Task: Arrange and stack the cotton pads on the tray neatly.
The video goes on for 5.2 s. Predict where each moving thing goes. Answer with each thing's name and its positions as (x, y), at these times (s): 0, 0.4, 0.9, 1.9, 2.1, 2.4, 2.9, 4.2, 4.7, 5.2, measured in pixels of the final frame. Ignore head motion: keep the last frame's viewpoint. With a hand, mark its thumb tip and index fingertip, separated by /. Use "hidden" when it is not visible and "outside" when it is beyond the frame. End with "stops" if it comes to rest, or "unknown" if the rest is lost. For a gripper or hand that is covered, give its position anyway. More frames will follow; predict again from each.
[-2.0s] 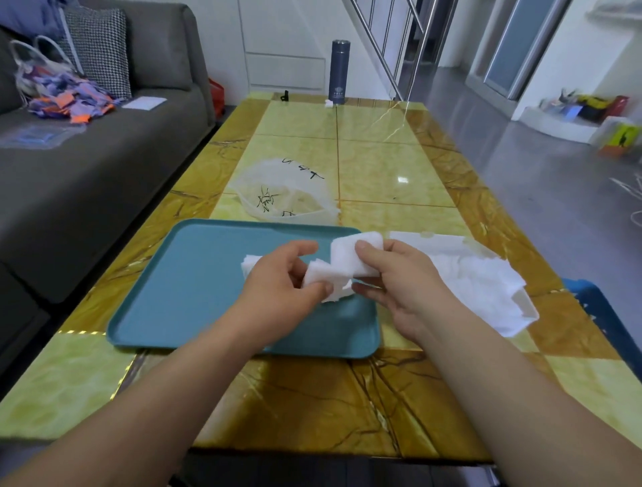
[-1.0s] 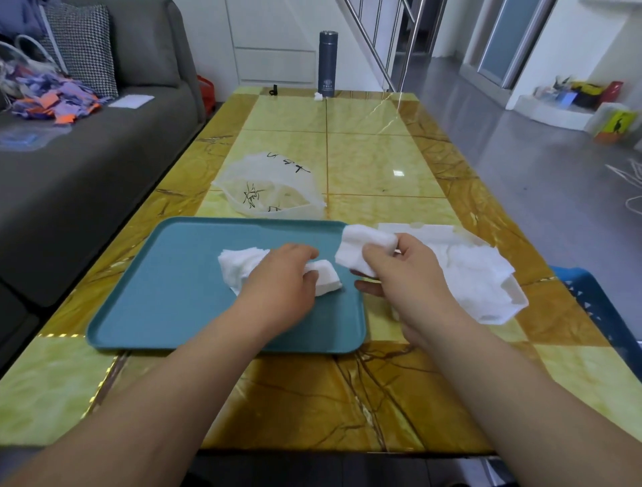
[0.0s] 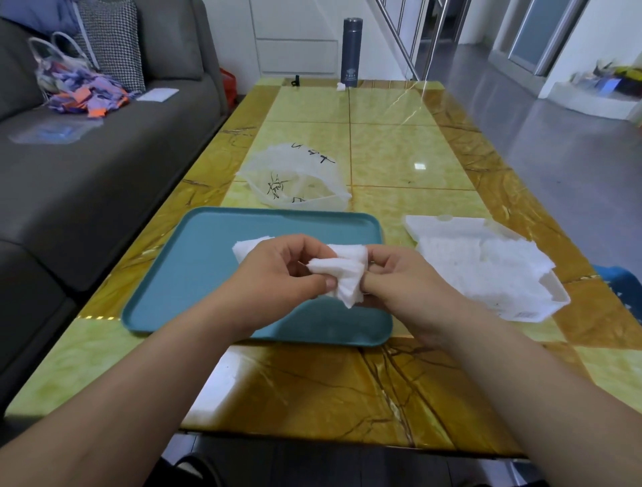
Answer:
stack of white cotton pads: (344, 267) (326, 289) (314, 288) (308, 282) (313, 279) (322, 276) (444, 248) (527, 262) hidden hidden
left hand: (327, 284)/(332, 264) (326, 311)/(318, 296) (286, 304)/(302, 292) (288, 273)/(295, 264) (284, 276)/(297, 264) (294, 279)/(311, 264) (443, 231)/(446, 227) (502, 300)/(493, 294) (487, 279)/(501, 283) (491, 279)/(497, 287)
right hand: (351, 284)/(334, 261) (327, 312)/(324, 286) (318, 303)/(318, 274) (316, 298)/(311, 272) (320, 296)/(323, 269) (324, 298)/(321, 254) (430, 261)/(449, 204) (523, 266)/(543, 271) (503, 277)/(530, 274) (514, 270)/(518, 267)

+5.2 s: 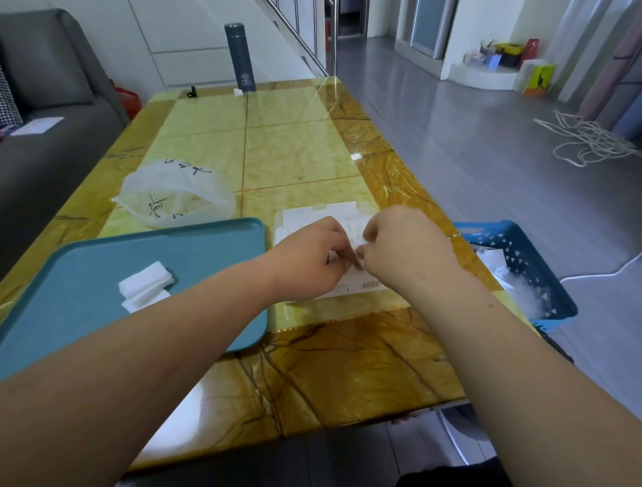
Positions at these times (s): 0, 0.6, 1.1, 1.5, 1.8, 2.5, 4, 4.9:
small stack of white cotton pads: (146, 286) (143, 292) (140, 297) (115, 292) (96, 290) (132, 288) (135, 297) (412, 199)
left hand: (349, 259)/(355, 265) (167, 255)/(180, 244) (158, 298)/(154, 294) (142, 296)/(142, 279) (125, 290)/(126, 278) (136, 292)/(146, 276) (151, 304)/(150, 276) (372, 219)/(381, 211)
right hand: (365, 246)/(371, 242) (203, 267)/(209, 271) (170, 304)/(188, 312) (145, 307)/(172, 313) (165, 290)/(174, 289) (171, 284)/(155, 279) (149, 307)/(147, 291) (422, 201)/(419, 206)

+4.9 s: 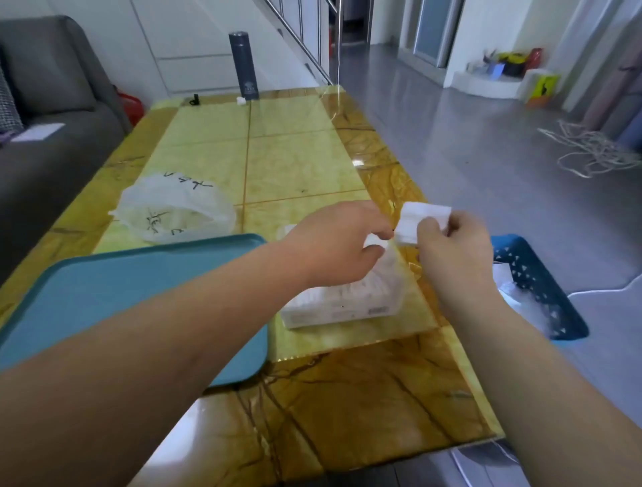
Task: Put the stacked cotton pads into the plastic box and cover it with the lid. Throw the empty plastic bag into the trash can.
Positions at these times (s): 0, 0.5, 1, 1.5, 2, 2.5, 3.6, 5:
small stack of white cotton pads: (422, 222) (409, 234) (379, 244) (357, 252) hidden hidden hidden hidden
clear plastic box with lid: (343, 289) (343, 289) (343, 289) (343, 289) (343, 289) (311, 285) (313, 263) (304, 255)
translucent plastic bag with black writing: (175, 209) (175, 209) (175, 209) (175, 209) (175, 209) (175, 209) (175, 209) (240, 179)
left hand: (380, 243)/(388, 233) (378, 264)/(377, 261) (370, 273)/(354, 277) (362, 282)/(350, 283) (339, 283)/(340, 278) (259, 249)/(256, 243) (250, 283)/(265, 244) (213, 174)/(211, 144)
right hand: (432, 224)/(429, 227) (411, 237)/(409, 241) (364, 259)/(378, 268) (362, 267)/(362, 257) (365, 252)/(371, 269) (364, 248)/(372, 278) (289, 287)/(269, 253) (221, 209)/(253, 127)

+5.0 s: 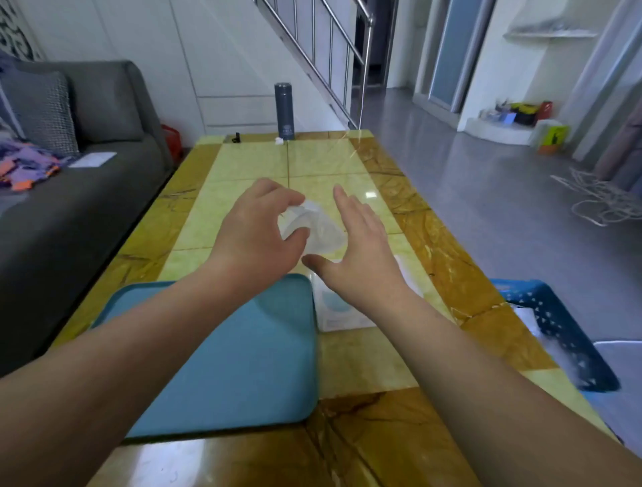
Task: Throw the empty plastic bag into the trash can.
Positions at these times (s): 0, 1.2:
translucent plastic bag with black writing: (311, 227) outside
left hand: (301, 227)/(300, 201) outside
right hand: (304, 256)/(334, 189) outside

